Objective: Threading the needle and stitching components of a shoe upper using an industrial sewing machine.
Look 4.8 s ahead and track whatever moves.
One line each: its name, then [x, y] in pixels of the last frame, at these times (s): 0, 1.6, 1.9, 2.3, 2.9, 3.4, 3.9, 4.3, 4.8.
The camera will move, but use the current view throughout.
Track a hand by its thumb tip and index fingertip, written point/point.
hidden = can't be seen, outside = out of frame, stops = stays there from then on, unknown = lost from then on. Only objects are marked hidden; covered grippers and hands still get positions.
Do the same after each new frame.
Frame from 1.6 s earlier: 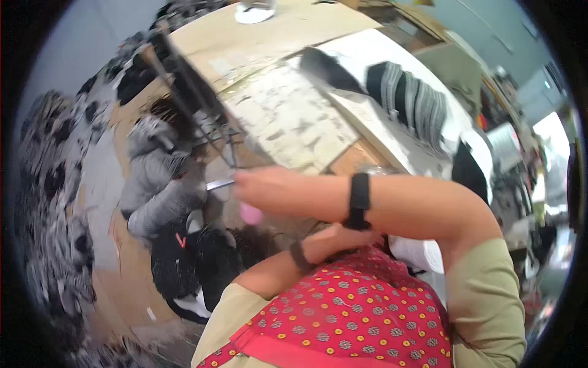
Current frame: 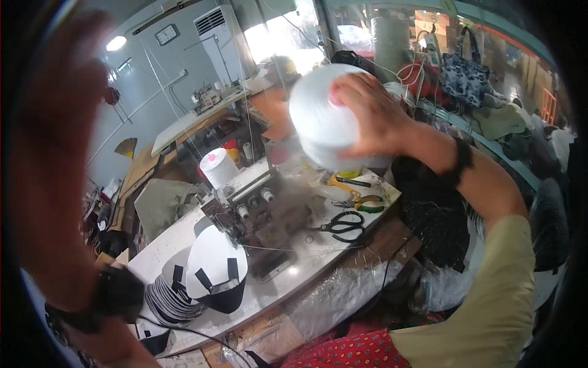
large white thread cone: [333, 115] [275, 141] stops
black-handled scissors: [338, 227] [338, 227] [338, 227] [338, 221] [381, 256] [368, 236] [342, 217] stops
right hand: [339, 150]/[339, 102] [443, 195]/[438, 208] [452, 220]/[456, 216] [341, 236]/[340, 232] [381, 261]/[361, 251] [356, 218]/[347, 229] [331, 157]/[331, 160] [273, 111]/[273, 111] [283, 85]/[282, 85]

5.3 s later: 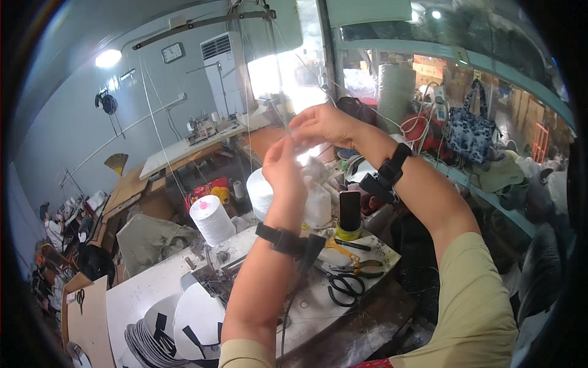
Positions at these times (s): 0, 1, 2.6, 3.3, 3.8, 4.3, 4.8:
left hand: [290, 136]/[289, 136] [281, 140]/[285, 140] [280, 140]/[282, 138] [286, 135]/[286, 130] [290, 143]/[266, 129] stops
right hand: [296, 134]/[292, 130] [288, 138]/[283, 137] [292, 150]/[292, 149] [296, 132]/[289, 137] [299, 141]/[301, 138] [296, 147]/[300, 145] [299, 147]/[298, 136]

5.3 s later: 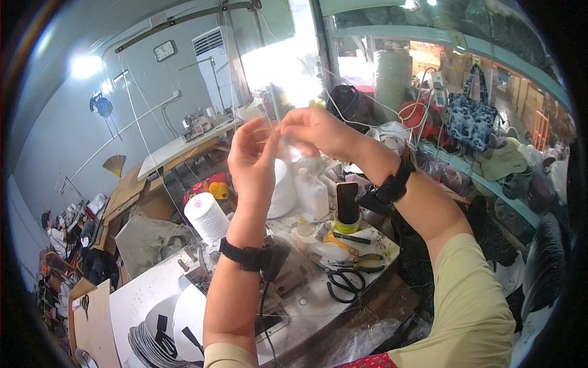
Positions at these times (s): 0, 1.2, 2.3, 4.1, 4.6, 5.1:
left hand: [276, 135]/[264, 121] [274, 145]/[272, 140] [272, 132]/[278, 136] unknown
right hand: [285, 133]/[286, 138] [286, 136]/[284, 137] [286, 131]/[282, 132] [316, 349]/[314, 346] outside/[277, 367] [261, 353]/[243, 344]

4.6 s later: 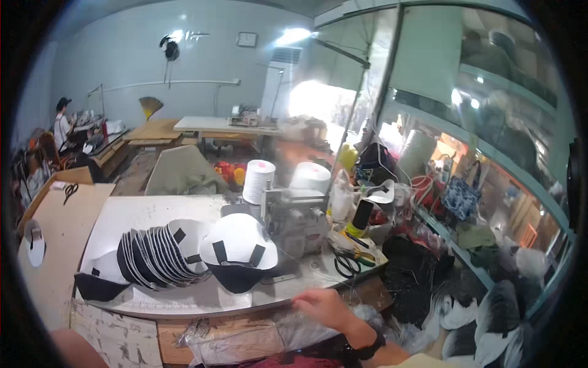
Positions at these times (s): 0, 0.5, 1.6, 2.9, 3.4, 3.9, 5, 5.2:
black and white shoe upper: [238, 252] [238, 252] [248, 225] [249, 239] [245, 226] [242, 236] [230, 208] [210, 216]
right hand: [299, 301]/[297, 297] [284, 284]/[280, 265] [271, 266]/[268, 258] [276, 279]/[272, 273] [266, 262]/[267, 256] [269, 256]/[270, 250] [290, 286]/[287, 284] [295, 291]/[293, 289]

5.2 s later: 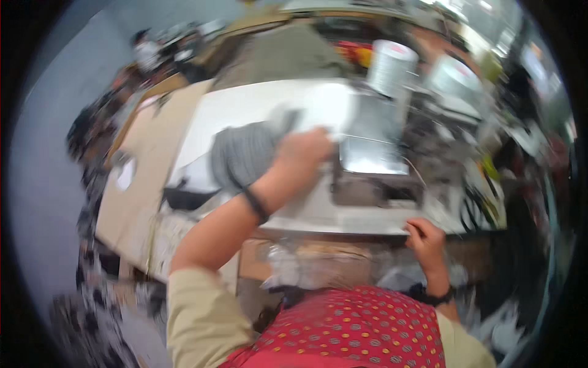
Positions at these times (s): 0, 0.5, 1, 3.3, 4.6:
black and white shoe upper: [322, 115] [285, 138] stops
left hand: [316, 149]/[322, 145] [266, 179]/[266, 162] [322, 237]/[324, 224] [369, 247]/[371, 246] [365, 246]/[366, 244]
right hand: [408, 226]/[406, 222] [521, 286]/[519, 287] [461, 322]/[472, 328] unknown

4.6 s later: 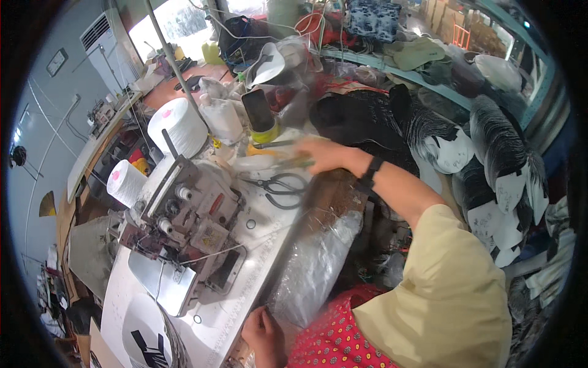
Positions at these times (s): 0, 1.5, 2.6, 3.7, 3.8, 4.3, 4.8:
stack of black and white shoe uppers: [381, 143] [381, 143] [401, 186] [253, 329] stops
black and white shoe upper: hidden hidden hidden [238, 310] [227, 305] [169, 286] [172, 299]
left hand: [264, 313]/[264, 310] [260, 310]/[259, 307] [284, 325]/[255, 284] [222, 328]/[225, 323] [215, 326]/[216, 321] [144, 294]/[138, 280] [169, 323]/[182, 323]
right hand: [308, 169]/[296, 155] [420, 157]/[423, 160] [423, 216]/[424, 172] [244, 292]/[238, 282] [214, 272]/[214, 261] [196, 278]/[187, 272] [208, 279]/[190, 273]

